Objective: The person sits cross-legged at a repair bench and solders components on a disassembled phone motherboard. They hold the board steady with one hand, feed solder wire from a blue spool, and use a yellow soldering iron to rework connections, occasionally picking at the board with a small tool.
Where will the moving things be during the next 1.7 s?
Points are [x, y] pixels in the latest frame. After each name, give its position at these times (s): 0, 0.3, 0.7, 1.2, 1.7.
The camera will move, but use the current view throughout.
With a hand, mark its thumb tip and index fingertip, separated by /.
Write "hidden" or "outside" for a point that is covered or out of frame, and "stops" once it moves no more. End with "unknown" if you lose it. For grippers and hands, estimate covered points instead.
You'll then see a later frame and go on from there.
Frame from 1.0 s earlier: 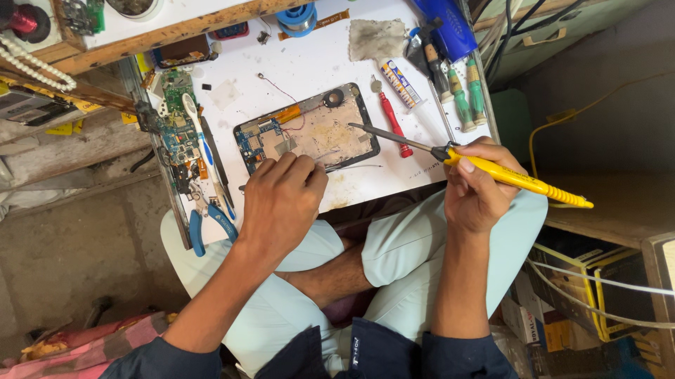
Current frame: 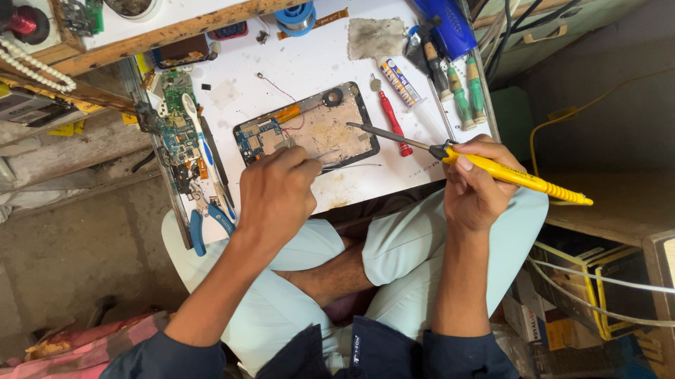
left hand: [302, 181]/[314, 168] [309, 164]/[312, 160] [308, 162]/[308, 159] stops
right hand: [464, 161]/[464, 150] [464, 162]/[463, 150] [458, 170]/[455, 156] [452, 173]/[450, 158] [443, 171]/[441, 156]

